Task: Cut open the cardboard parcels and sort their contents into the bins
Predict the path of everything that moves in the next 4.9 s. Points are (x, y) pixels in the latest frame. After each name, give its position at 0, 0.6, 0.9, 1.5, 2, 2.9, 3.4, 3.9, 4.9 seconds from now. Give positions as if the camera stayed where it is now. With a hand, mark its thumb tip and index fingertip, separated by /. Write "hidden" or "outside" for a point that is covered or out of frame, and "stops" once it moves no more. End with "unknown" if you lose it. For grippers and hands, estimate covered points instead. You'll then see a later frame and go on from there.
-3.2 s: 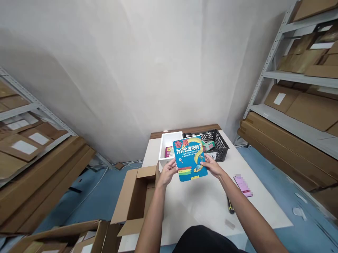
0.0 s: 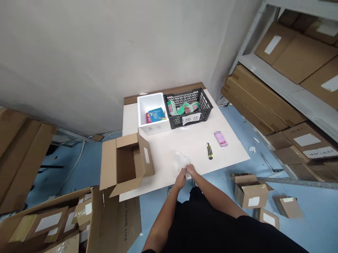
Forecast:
open cardboard box: (128, 164) (136, 162) (145, 161) (170, 147) (264, 162) hidden hidden hidden hidden
translucent white wrapping bag: (181, 162) (126, 149) (134, 165) (168, 153) (291, 175) hidden hidden hidden hidden
left hand: (186, 177)/(188, 169) (130, 180)/(127, 173) (140, 190)/(137, 179) (164, 177)/(166, 175) (266, 187)/(264, 186) (261, 180)/(269, 170) (168, 194)/(164, 181) outside outside

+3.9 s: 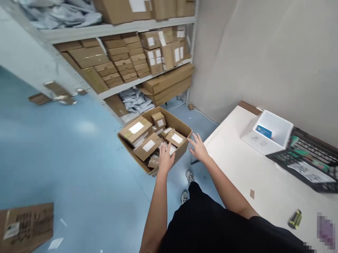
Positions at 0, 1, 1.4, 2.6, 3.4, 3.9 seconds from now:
flat taped cardboard parcel with white labels: (136, 129) (140, 132) (142, 138) (183, 119) (226, 157) (237, 158)
left hand: (174, 153)/(171, 143) (135, 135)/(126, 128) (137, 144)/(133, 139) (172, 124)/(174, 117) (222, 162)/(220, 150) (250, 153)/(251, 143)
right hand: (190, 148)/(187, 139) (150, 132)/(145, 126) (149, 132)/(142, 126) (187, 123)/(187, 115) (245, 179)/(246, 170) (260, 174)/(264, 170)

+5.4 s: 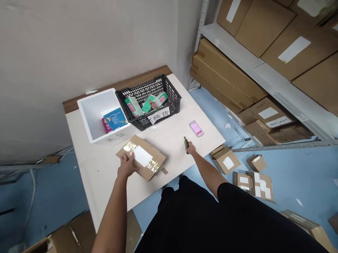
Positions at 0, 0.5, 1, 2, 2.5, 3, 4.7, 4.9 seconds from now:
flat taped cardboard parcel with white labels: (142, 157) (144, 159) (145, 160) (145, 157) (140, 160) (136, 167) (138, 164) (138, 164)
black and yellow utility knife: (186, 144) (140, 147) (134, 153) (159, 174) (158, 151) (156, 149) (161, 161) (162, 163)
left hand: (142, 169)/(132, 152) (143, 172)/(134, 153) (145, 171)/(133, 152) (145, 169)/(133, 152) (146, 169)/(132, 161) (147, 172)/(137, 163) (151, 169)/(144, 158) (151, 168)/(144, 158)
right hand: (186, 149)/(188, 143) (144, 150)/(141, 141) (140, 155)/(134, 148) (169, 179)/(163, 171) (158, 157)/(162, 145) (157, 146)/(157, 144) (163, 161)/(162, 158) (165, 164)/(163, 160)

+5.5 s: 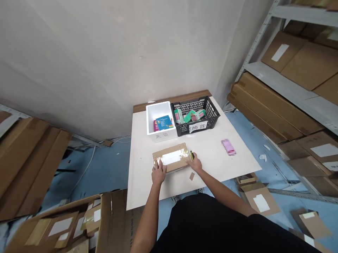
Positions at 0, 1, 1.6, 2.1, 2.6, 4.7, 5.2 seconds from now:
flat taped cardboard parcel with white labels: (172, 158) (164, 159) (172, 158) (173, 157) (173, 158) (163, 162) (166, 161)
black and yellow utility knife: (189, 155) (180, 142) (194, 157) (193, 155) (193, 159) (177, 165) (174, 168)
left hand: (166, 165)/(160, 160) (170, 171)/(165, 166) (185, 169)/(178, 156) (188, 168)/(179, 155) (188, 169)/(179, 156) (157, 171)/(152, 167) (156, 173)/(151, 168)

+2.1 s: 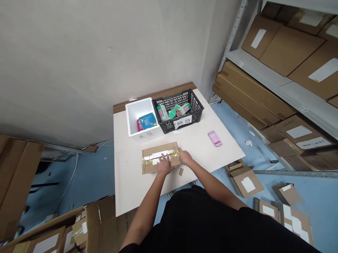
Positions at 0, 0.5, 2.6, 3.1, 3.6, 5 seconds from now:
flat taped cardboard parcel with white labels: (161, 157) (161, 158) (150, 163) (153, 163) stops
black and yellow utility knife: (180, 153) (181, 157) (165, 165) (162, 168) (159, 166) (165, 177)
left hand: (177, 166)/(167, 154) (177, 167)/(167, 154) (145, 174)/(140, 171) (145, 176)/(139, 171) (150, 165)/(144, 155) (148, 165)/(143, 153)
right hand: (179, 159)/(178, 152) (179, 163)/(180, 157) (161, 160)/(165, 165) (156, 166)/(160, 170) (155, 168)/(158, 163) (169, 183)/(165, 177)

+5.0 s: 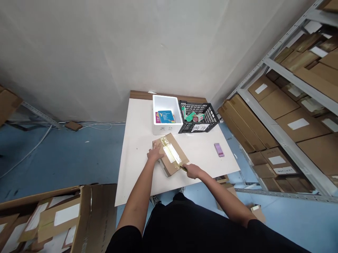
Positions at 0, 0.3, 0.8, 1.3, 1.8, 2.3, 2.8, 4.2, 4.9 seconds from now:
flat taped cardboard parcel with white labels: (171, 153) (171, 154) (183, 149) (183, 150) (183, 149) (183, 149) (184, 150) (183, 151) hidden
black and yellow utility knife: (184, 169) (195, 158) (196, 138) (199, 147) (199, 147) (200, 150) (203, 152) (196, 140) (201, 152)
left hand: (165, 155)/(160, 144) (167, 152)/(160, 144) (184, 160)/(173, 156) (190, 156)/(184, 148) unknown
right hand: (190, 175)/(183, 170) (192, 162)/(196, 155) (194, 140)/(200, 135) (204, 149)/(201, 144) (204, 149)/(201, 144) (205, 153)/(202, 148) (208, 154)/(205, 149) (199, 140)/(202, 135) (207, 154)/(203, 149)

